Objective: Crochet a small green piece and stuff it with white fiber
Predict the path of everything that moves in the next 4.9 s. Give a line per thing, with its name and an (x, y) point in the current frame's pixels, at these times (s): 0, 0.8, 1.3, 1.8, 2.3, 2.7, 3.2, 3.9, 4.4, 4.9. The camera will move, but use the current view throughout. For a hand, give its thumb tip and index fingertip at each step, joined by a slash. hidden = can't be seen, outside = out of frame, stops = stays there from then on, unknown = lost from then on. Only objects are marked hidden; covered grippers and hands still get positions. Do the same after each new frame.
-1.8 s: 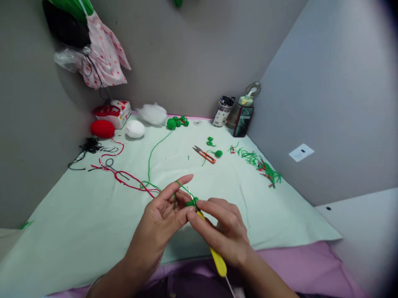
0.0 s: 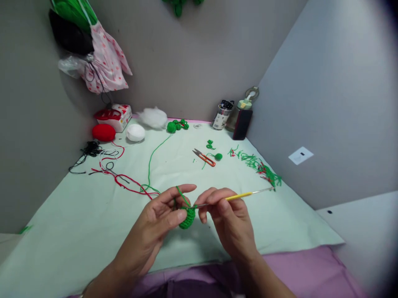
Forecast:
yellow-handled crochet hook: (236, 197) (245, 203) (235, 204) (240, 195) (228, 268) (246, 226) (220, 250) (236, 201) (235, 202) (231, 190)
small green crochet piece: (187, 217) (188, 213) (194, 217) (190, 214) (188, 206) (188, 214) (195, 216) (191, 219) (194, 220) (197, 220)
left hand: (188, 205)/(192, 187) (188, 203)/(190, 184) (193, 210)/(183, 169) (192, 209)/(186, 177) (193, 206)/(186, 179) (195, 208)/(191, 177) (199, 208)/(192, 179) (195, 205)/(198, 185) (196, 207)/(195, 183) (200, 219)/(194, 180)
right hand: (221, 202)/(207, 204) (225, 199)/(214, 199) (211, 206)/(206, 204) (220, 201)/(212, 205) (203, 218)/(190, 223) (215, 217)/(207, 212) (198, 217)/(190, 212) (218, 203)/(211, 204) (213, 205)/(207, 206) (220, 194)/(213, 200)

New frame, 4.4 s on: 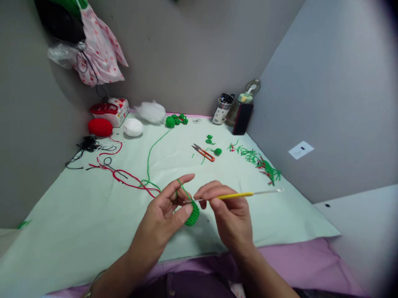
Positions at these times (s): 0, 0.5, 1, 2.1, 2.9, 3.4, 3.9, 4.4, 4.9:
yellow-handled crochet hook: (234, 196) (229, 184) (242, 198) (245, 240) (240, 193) (237, 191) (237, 204) (236, 187) (247, 217)
small green crochet piece: (192, 214) (195, 214) (192, 213) (200, 212) (194, 216) (191, 219) (195, 212) (194, 212) (190, 207)
left hand: (194, 201)/(193, 177) (198, 213)/(191, 175) (195, 212)/(192, 174) (202, 207)/(192, 170) (197, 212)/(198, 181) (196, 214)/(198, 178) (203, 213)/(194, 176) (199, 210)/(193, 175) (192, 208)/(191, 176)
right hand: (211, 199)/(205, 201) (218, 188)/(211, 195) (218, 205)/(208, 207) (212, 219)/(199, 214) (222, 201)/(215, 203) (219, 198)/(212, 200) (211, 205)/(203, 202) (221, 193)/(214, 196) (213, 211)/(204, 211)

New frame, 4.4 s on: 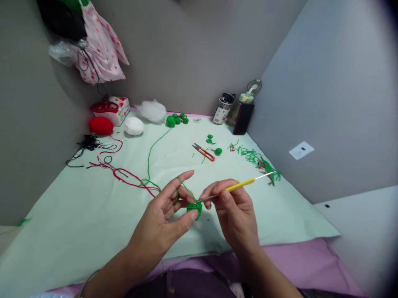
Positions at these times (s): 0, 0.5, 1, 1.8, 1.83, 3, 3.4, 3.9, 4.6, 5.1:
yellow-handled crochet hook: (237, 186) (248, 216) (254, 214) (231, 264) (231, 266) (238, 196) (234, 194) (246, 225) (249, 161) (214, 135)
small green crochet piece: (195, 210) (190, 206) (190, 206) (192, 202) (193, 203) (187, 218) (194, 213) (191, 211) (207, 202) (175, 146)
left hand: (199, 208)/(193, 173) (192, 207)/(191, 174) (190, 208)/(193, 176) (190, 197)/(187, 171) (190, 196)/(187, 171) (191, 215)/(197, 184) (192, 210)/(194, 178) (195, 199)/(202, 179) (214, 199)/(197, 189) (176, 141)/(171, 141)
right hand: (221, 191)/(215, 195) (214, 210)/(204, 209) (220, 213)/(208, 213) (203, 214)/(188, 220) (203, 214)/(189, 222) (219, 202)/(213, 202) (214, 199)/(208, 200) (214, 211)/(208, 206) (225, 149)/(220, 146) (213, 138)/(209, 139)

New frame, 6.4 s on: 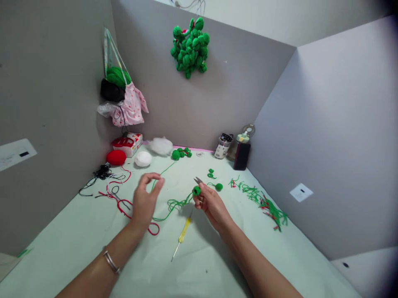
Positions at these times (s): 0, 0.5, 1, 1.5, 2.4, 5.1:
small green crochet piece: (197, 191) (198, 194) (188, 205) (181, 196) (179, 198) (171, 196)
large wad of white fiber: (160, 146) (160, 146) (160, 146) (160, 146) (160, 146) (162, 138)
left hand: (167, 180)/(161, 180) (189, 202)/(187, 205) (188, 209)/(190, 205) (181, 198)/(183, 192) (180, 191)/(178, 182) (162, 126)/(161, 128)
right hand: (198, 182)/(197, 194) (201, 181)/(198, 194) (187, 191)/(186, 206) (182, 201)/(183, 208) (187, 199)/(186, 203) unknown

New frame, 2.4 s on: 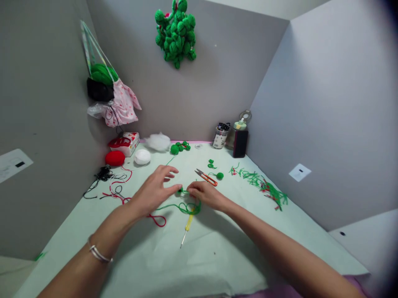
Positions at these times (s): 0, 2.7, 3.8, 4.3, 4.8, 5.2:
small green crochet piece: (181, 191) (173, 190) (173, 191) (183, 178) (183, 186) (182, 190)
small tuft of white fiber: hidden hidden (136, 136) (171, 175) (174, 189) (167, 190)
large wad of white fiber: (159, 142) (158, 132) (158, 143) stops
left hand: (181, 184)/(178, 175) (156, 123)/(156, 124) (136, 120)/(145, 123) (185, 181)/(182, 167) (186, 191)/(186, 185) (175, 176)/(177, 171)

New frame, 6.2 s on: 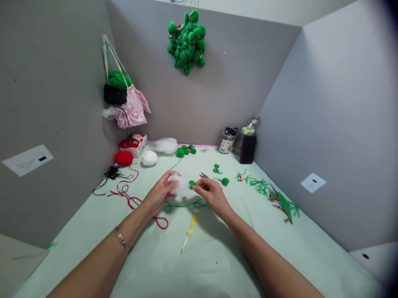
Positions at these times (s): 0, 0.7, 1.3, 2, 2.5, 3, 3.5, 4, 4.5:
small green crochet piece: (192, 185) (194, 200) (191, 197) (187, 194) (194, 190) (186, 194) (193, 190) (188, 190) (188, 191)
small tuft of white fiber: (180, 186) (186, 196) (183, 198) (181, 197) (185, 196) (181, 191) (184, 199) (181, 202) (185, 206)
left hand: (182, 180)/(181, 180) (190, 192)/(188, 190) (190, 193)/(189, 190) (188, 187)/(180, 190) (192, 186)/(185, 191) (191, 194)/(182, 192) (191, 186)/(188, 192) (190, 193)/(185, 188) (190, 192)/(184, 190)
right hand: (192, 186)/(197, 191) (192, 193)/(194, 201) (191, 195)/(191, 202) (189, 201)/(189, 201) (191, 193)/(196, 197) (186, 197)/(191, 201) (189, 192)/(196, 199) (188, 195)/(191, 199) (188, 194)/(192, 198)

